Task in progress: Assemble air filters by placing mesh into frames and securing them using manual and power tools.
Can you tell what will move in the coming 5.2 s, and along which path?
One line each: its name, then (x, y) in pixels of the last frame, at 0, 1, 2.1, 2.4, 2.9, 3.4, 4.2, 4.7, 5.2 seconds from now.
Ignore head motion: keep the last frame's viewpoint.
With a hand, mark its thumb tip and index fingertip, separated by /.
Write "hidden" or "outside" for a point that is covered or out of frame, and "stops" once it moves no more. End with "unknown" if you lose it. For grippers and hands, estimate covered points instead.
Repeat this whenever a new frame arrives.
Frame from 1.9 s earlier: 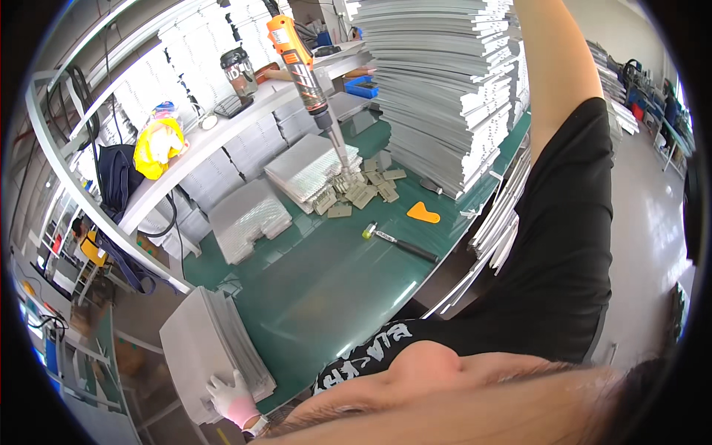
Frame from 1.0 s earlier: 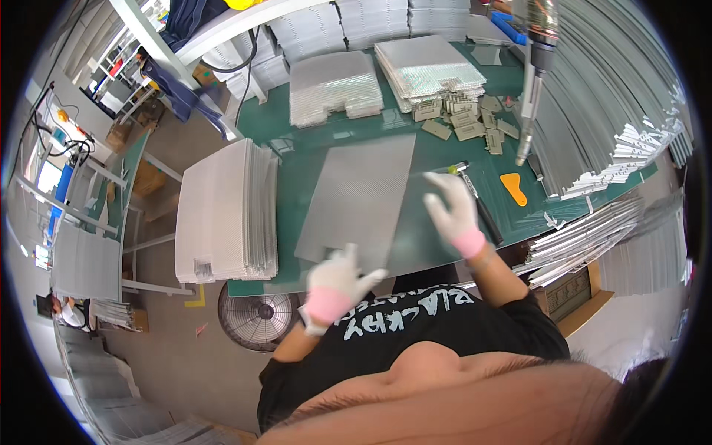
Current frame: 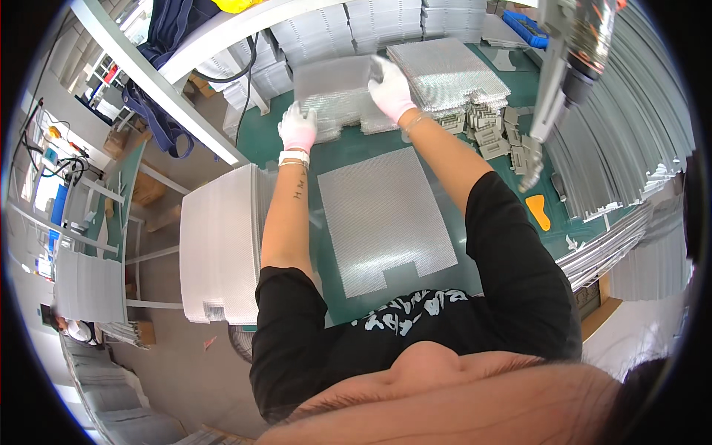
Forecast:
silver notched mesh sheet: (337, 87) (377, 220) (381, 219) (383, 214) (383, 214) (383, 214) (383, 214) hidden hidden
coarse expanded metal mesh sheet: (447, 72) (447, 72) (447, 72) (447, 72) (444, 71) (438, 68) (419, 36) (369, 177) (406, 209)
left hand: (313, 109)/(295, 104) (355, 280)/(338, 256) (354, 280)/(347, 253) (358, 273)/(349, 246) (357, 281)/(331, 255) (362, 288)/(338, 262) (364, 287)/(344, 262) (342, 256)/(337, 237) (388, 275)/(382, 255)
right hand: (372, 80)/(378, 55) (436, 247)/(440, 212) (437, 242)/(437, 218) (434, 102)/(452, 94) (437, 78)/(467, 64) (420, 94)/(441, 83) (440, 49)/(446, 36) (424, 250)/(411, 228) (435, 271)/(418, 264)

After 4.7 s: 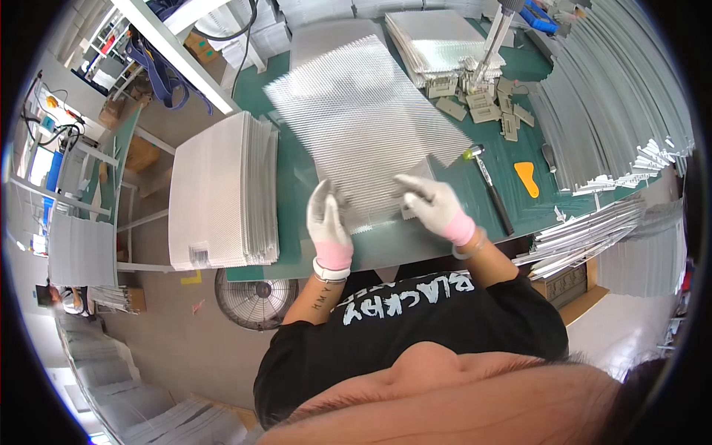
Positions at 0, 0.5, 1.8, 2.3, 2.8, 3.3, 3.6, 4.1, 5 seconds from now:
coarse expanded metal mesh sheet: (362, 122) (397, 156) (372, 162) (376, 166) (383, 197) (378, 205) (378, 210) stops
gray-green latch plate: hidden hidden (451, 109) (451, 109) (455, 114) (403, 280) (397, 276) (395, 275) (394, 270)
left hand: (329, 198)/(326, 180) (374, 222)/(369, 198) (353, 208)/(328, 180) (347, 204)/(330, 172) (369, 275)/(366, 258) (371, 268)/(384, 266) (370, 274)/(381, 273) (382, 275)/(392, 281) (399, 249)/(405, 223)
right hand: (412, 199)/(400, 176) (422, 220)/(405, 210) (426, 199)/(432, 167) (432, 174)/(432, 158) (455, 124)/(462, 111) (406, 283)/(396, 282) (402, 277)/(393, 282) (416, 260)/(410, 266) (401, 272)/(391, 279)

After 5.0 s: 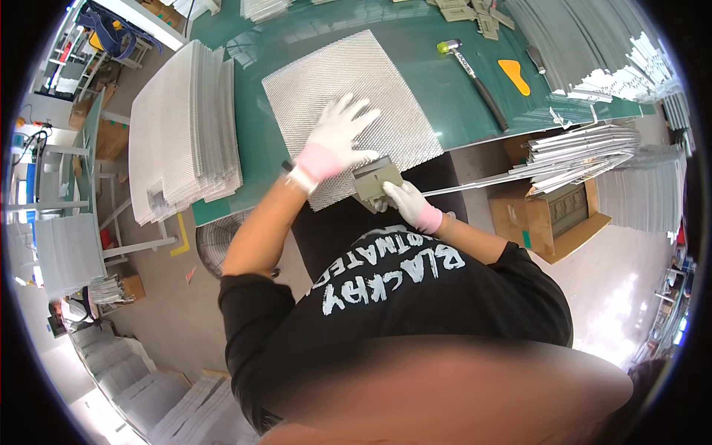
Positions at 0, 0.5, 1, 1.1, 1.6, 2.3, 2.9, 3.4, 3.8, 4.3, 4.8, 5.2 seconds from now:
coarse expanded metal mesh sheet: (350, 111) (365, 134) (360, 118) (355, 99) (343, 90) (343, 90) (343, 90) (317, 67) (316, 64) (314, 73) (325, 73) (336, 51)
gray-green latch plate: (377, 182) (421, 188) (401, 171) (382, 150) (349, 137) (349, 137) (349, 137) (322, 117) (319, 105) (333, 107) (345, 111) (359, 116)
aluminum frame strip: (484, 184) (484, 184) (484, 184) (484, 184) (518, 178) (519, 263) (457, 239) (450, 245) (447, 242) (466, 199) (464, 213) (460, 233)
left hand: (378, 152)/(381, 123) (409, 172)/(410, 140) (390, 151)/(394, 123) (378, 136)/(384, 110) (403, 216)/(405, 198) (283, 211)/(312, 211) (360, 206)/(359, 186) (371, 96)/(383, 92) (369, 81)/(377, 78) (368, 141)/(389, 125) (277, 137)/(282, 125) (246, 140)/(263, 119)
right hand: (386, 184)/(375, 194) (424, 171)/(417, 171) (399, 170)/(392, 172) (411, 186)/(407, 178) (430, 195)/(427, 187) (640, 171)/(631, 168) (409, 105)/(403, 104) (418, 154)/(413, 127) (414, 162)/(411, 134) (389, 86)/(387, 83) (412, 98)/(397, 84) (432, 105)/(422, 104)

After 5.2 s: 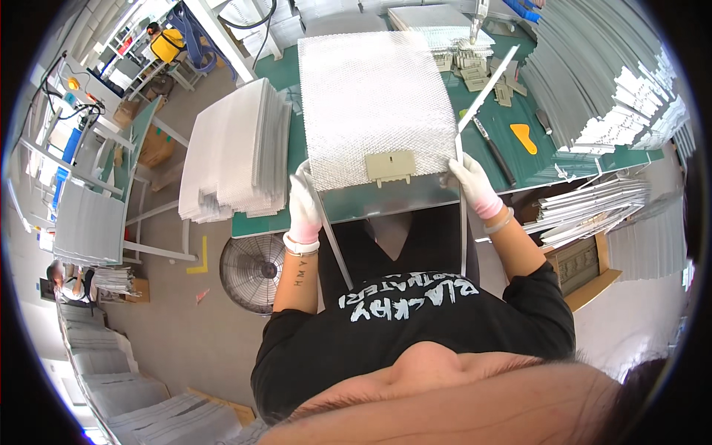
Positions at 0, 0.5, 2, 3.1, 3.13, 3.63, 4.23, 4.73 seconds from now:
coarse expanded metal mesh sheet: (376, 109) (364, 87) outside (374, 3) (375, 3) (373, 4) (369, 5) (368, 9)
gray-green latch plate: (389, 166) (381, 187) (396, 84) (393, 85) (394, 84) (391, 86) stops
aluminum frame strip: (463, 245) (463, 234) (451, 149) (449, 143) (450, 143) (449, 144) (461, 145) (455, 152)
left hand: (297, 167)/(313, 155) (294, 205)/(280, 180) (304, 102)/(292, 93) (301, 107)/(292, 93) (301, 107)/(293, 92) (297, 102)/(294, 84) (288, 95)/(280, 79) (305, 98)/(293, 77)
right hand: (449, 159)/(441, 159) (454, 175)/(447, 167) (466, 72)/(458, 70) (463, 71)/(455, 74) (463, 71)/(455, 73) (464, 76)/(456, 73) (467, 74)/(456, 64) (465, 74)/(461, 53)

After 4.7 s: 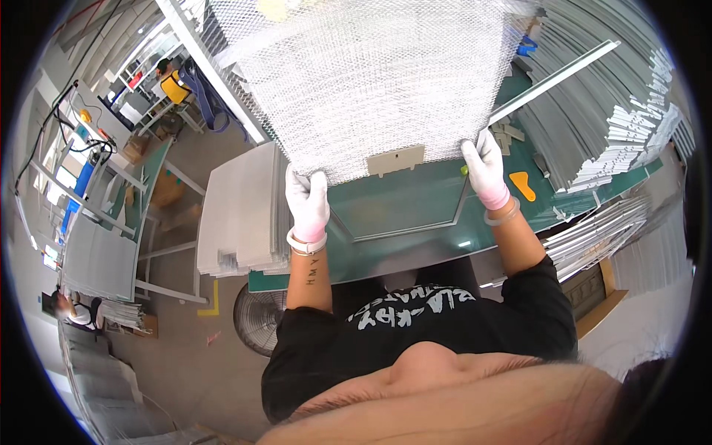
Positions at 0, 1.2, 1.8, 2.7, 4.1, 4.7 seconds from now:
coarse expanded metal mesh sheet: (373, 80) (393, 179) (405, 233) (388, 181) (362, 188) (358, 188)
gray-green latch plate: (395, 160) (403, 227) (398, 219) (389, 200) (371, 219) (369, 220)
aluminum frame strip: (456, 220) (454, 218) (477, 209) (429, 190) (418, 203) (417, 205)
left hand: (317, 173)/(306, 152) (341, 211)/(330, 192) (334, 263)/(351, 252) (318, 196)/(313, 190) (308, 170)/(282, 158) (296, 175)/(275, 165)
right hand: (465, 142)/(461, 121) (457, 180)/(454, 166) (493, 199)/(486, 200) (469, 141)/(515, 102) (394, 152)/(347, 145) (394, 150)/(346, 146)

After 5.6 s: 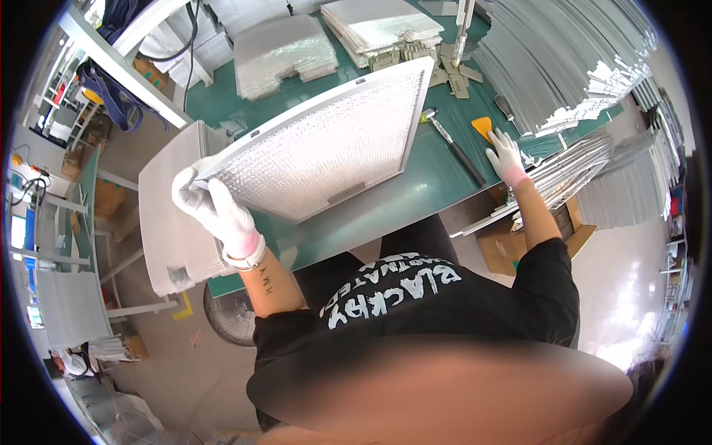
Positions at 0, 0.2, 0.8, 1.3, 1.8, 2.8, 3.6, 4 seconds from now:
coarse expanded metal mesh sheet: (328, 150) (322, 155) (312, 142) (308, 144) (322, 153) (315, 155) (312, 145) (307, 142)
gray-green latch plate: (346, 192) (342, 193) (335, 194) (329, 195) (346, 197) (322, 201) (319, 198) (327, 193)
aluminum frame strip: (404, 167) (398, 167) (382, 173) (372, 179) (392, 183) (373, 184) stops
orange plastic scraper: (484, 129) (496, 165) (314, 211) hidden hidden hidden (349, 226) (298, 213)
left hand: (214, 176)/(187, 167) (214, 178)/(187, 169) (221, 140)/(195, 130) (222, 142)/(200, 129) (222, 157)/(193, 148) (224, 150)/(195, 139) (225, 135)/(198, 121) (226, 131)/(205, 116)
right hand: (489, 152)/(492, 133) (502, 183)/(504, 166) (330, 210)/(335, 206) (310, 218)/(311, 215) (323, 214)/(323, 213) (296, 228)/(293, 225) (357, 228)/(361, 213) (314, 213)/(319, 211)

